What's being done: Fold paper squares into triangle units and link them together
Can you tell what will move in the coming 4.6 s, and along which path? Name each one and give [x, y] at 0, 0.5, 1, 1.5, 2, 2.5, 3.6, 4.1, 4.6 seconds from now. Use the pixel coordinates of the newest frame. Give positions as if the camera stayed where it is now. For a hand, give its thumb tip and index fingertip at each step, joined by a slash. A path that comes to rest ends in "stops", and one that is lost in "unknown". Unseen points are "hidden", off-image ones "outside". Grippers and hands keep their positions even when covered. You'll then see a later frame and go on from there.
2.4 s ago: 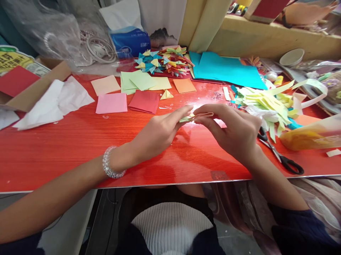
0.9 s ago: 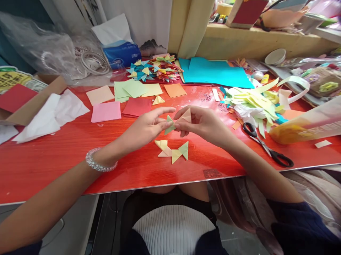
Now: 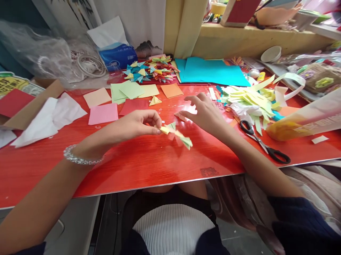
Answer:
chain of linked paper triangles: [177, 135] [179, 119] [174, 124] [164, 131] [153, 125] [156, 124] [161, 120] [162, 117] [166, 119]
green paper triangle unit: [163, 129] [162, 131] [162, 131] [165, 130] [167, 130] [179, 114] [183, 111] [188, 109] [185, 114]
left hand: [164, 131]/[160, 131] [170, 121]/[167, 111] [173, 121]/[170, 122] [169, 120]/[166, 126] [158, 116]/[156, 110] [166, 111]/[161, 114] [167, 111]/[163, 111] [166, 111]/[161, 111] [168, 115]/[165, 113]
right hand: [180, 113]/[183, 103] [170, 122]/[172, 125] [175, 109]/[176, 117] [176, 107]/[172, 119] [164, 132]/[164, 130] [177, 109]/[175, 115] [182, 114]/[175, 112] [182, 115]/[180, 104] [179, 118]/[177, 112]

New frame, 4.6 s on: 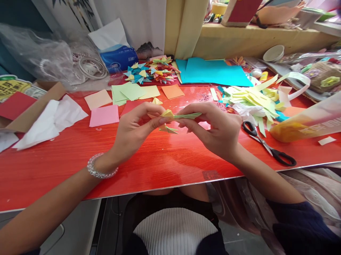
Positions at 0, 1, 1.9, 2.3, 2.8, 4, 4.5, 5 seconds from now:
chain of linked paper triangles: [167, 122] [159, 136] [153, 148] stops
green paper triangle unit: [186, 116] [173, 122] [169, 136] stops
peach paper triangle unit: hidden hidden [173, 119] [175, 122] [175, 123] [173, 139] [167, 131] [171, 119]
left hand: [169, 117]/[167, 115] [168, 121]/[166, 124] [168, 121]/[172, 113] [167, 119]/[171, 114] [173, 123]/[168, 126] [170, 119]/[165, 124] [165, 120]/[164, 119] [167, 126]/[172, 130]
right hand: [180, 120]/[179, 114] [176, 118]/[178, 125] [175, 118]/[174, 124] [175, 118]/[170, 120] [175, 119]/[172, 124] [170, 132]/[172, 139] [168, 129]/[170, 134] [177, 106]/[169, 119]

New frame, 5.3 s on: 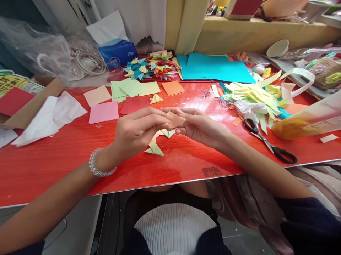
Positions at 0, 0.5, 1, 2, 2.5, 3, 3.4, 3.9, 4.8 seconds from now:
chain of linked paper triangles: [155, 146] [155, 146] [156, 150] [154, 153] [154, 154] [154, 151] [167, 130] [169, 127] [160, 113]
green paper triangle unit: [169, 133] [169, 133] [168, 136] [162, 135] [159, 135] [162, 130] [166, 113] [169, 113] [164, 111]
peach paper triangle unit: [175, 120] [183, 111] [180, 108] [178, 111] [176, 117] [179, 111] [187, 103] [188, 106] [188, 112]
left hand: [167, 123]/[174, 128] [171, 127]/[166, 117] [167, 134]/[164, 118] [165, 140]/[158, 134] [161, 140]/[157, 132] [170, 128]/[167, 127] [168, 115]/[168, 113] [168, 114]/[171, 112] [169, 116]/[170, 110]
right hand: [175, 107]/[165, 112] [184, 98]/[185, 110] [177, 107]/[179, 110] [176, 110]/[179, 116] [172, 117]/[172, 119] [177, 111]/[178, 115] [181, 108]/[186, 104] [183, 115]/[184, 104] [184, 117]/[179, 111]

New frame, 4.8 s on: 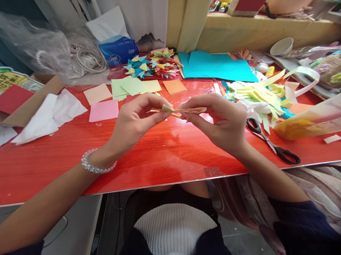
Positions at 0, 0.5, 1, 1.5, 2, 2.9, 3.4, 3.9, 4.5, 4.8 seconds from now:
chain of linked paper triangles: [163, 111] [159, 111] [161, 113] [160, 114] [161, 114] [168, 119] [168, 119] [168, 119] [166, 115] [167, 114]
green paper triangle unit: [167, 109] [167, 112] [166, 116] [167, 118] [170, 118] [172, 120] [172, 119] [172, 119] [171, 115] [170, 114]
left hand: [171, 115]/[172, 109] [171, 116]/[171, 111] [173, 121]/[174, 116] [174, 123]/[176, 119] [174, 124]/[178, 117] [170, 120]/[183, 117] [170, 121]/[183, 116] [169, 120]/[183, 115] [171, 118]/[182, 113] [171, 118]/[182, 112]
right hand: [186, 116]/[182, 110] [187, 117]/[179, 112] [186, 118]/[176, 116] [185, 121]/[175, 118] [184, 121]/[176, 115] [187, 114]/[174, 105] [185, 115]/[174, 103] [184, 113]/[172, 104] [187, 109]/[175, 102] [188, 107]/[177, 111]

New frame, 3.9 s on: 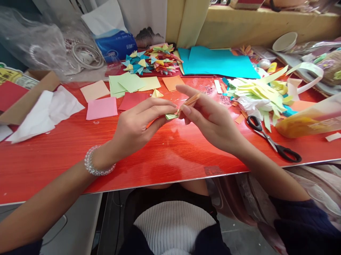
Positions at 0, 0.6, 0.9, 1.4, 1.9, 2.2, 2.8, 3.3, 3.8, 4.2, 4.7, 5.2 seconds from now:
chain of linked paper triangles: [167, 116] [165, 112] [165, 111] [166, 112] [164, 109] [165, 110] [168, 115] [168, 114] [169, 116] [168, 115] [161, 111] [163, 115]
green paper triangle unit: [171, 116] [169, 112] [169, 111] [169, 112] [167, 109] [168, 110] [171, 115] [171, 114] [172, 116] [171, 115] [168, 112] [166, 116]
peach paper triangle unit: [190, 102] [191, 102] [191, 102] [191, 102] [190, 105] [190, 105] [190, 107] [191, 108] [191, 107] [191, 110] [187, 107] [184, 108]
left hand: [168, 117]/[183, 112] [170, 115]/[182, 110] [170, 115]/[182, 109] [169, 115]/[182, 109] [168, 113]/[180, 107] [169, 113]/[181, 108] [169, 117]/[182, 113] [169, 116]/[182, 113] [168, 117]/[182, 113] [169, 117]/[183, 113] [173, 119]/[179, 109] [172, 118]/[176, 115]
right hand: [184, 110]/[171, 101] [186, 105]/[174, 98] [187, 104]/[176, 108] [190, 103]/[179, 111] [186, 108]/[173, 104] [185, 110]/[174, 103] [184, 111]/[175, 105] [184, 109]/[174, 104] [184, 107]/[173, 102] [184, 110]/[171, 104] [184, 106]/[171, 104] [182, 107]/[168, 107]

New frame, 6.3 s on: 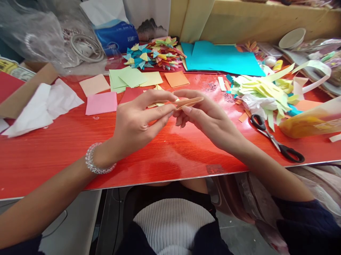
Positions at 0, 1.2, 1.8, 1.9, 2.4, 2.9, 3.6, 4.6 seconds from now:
chain of linked paper triangles: [157, 106] [163, 104] [167, 106] [167, 106] [166, 104] [165, 103] [169, 105] [164, 107]
peach paper triangle unit: [189, 103] [198, 97] [198, 97] [198, 97] [199, 99] [194, 105] [194, 104] [191, 102]
left hand: [171, 114]/[186, 111] [171, 107]/[182, 102] [173, 109]/[182, 106] [172, 109]/[182, 104] [174, 109]/[183, 103] [173, 107]/[181, 101] [175, 109]/[182, 104] [175, 110]/[180, 106]
right hand: [183, 106]/[172, 98] [190, 104]/[182, 88] [191, 101]/[179, 88] [191, 101]/[179, 88] [190, 105]/[182, 80] [188, 110]/[178, 82] [188, 109]/[179, 83] [186, 108]/[173, 94]

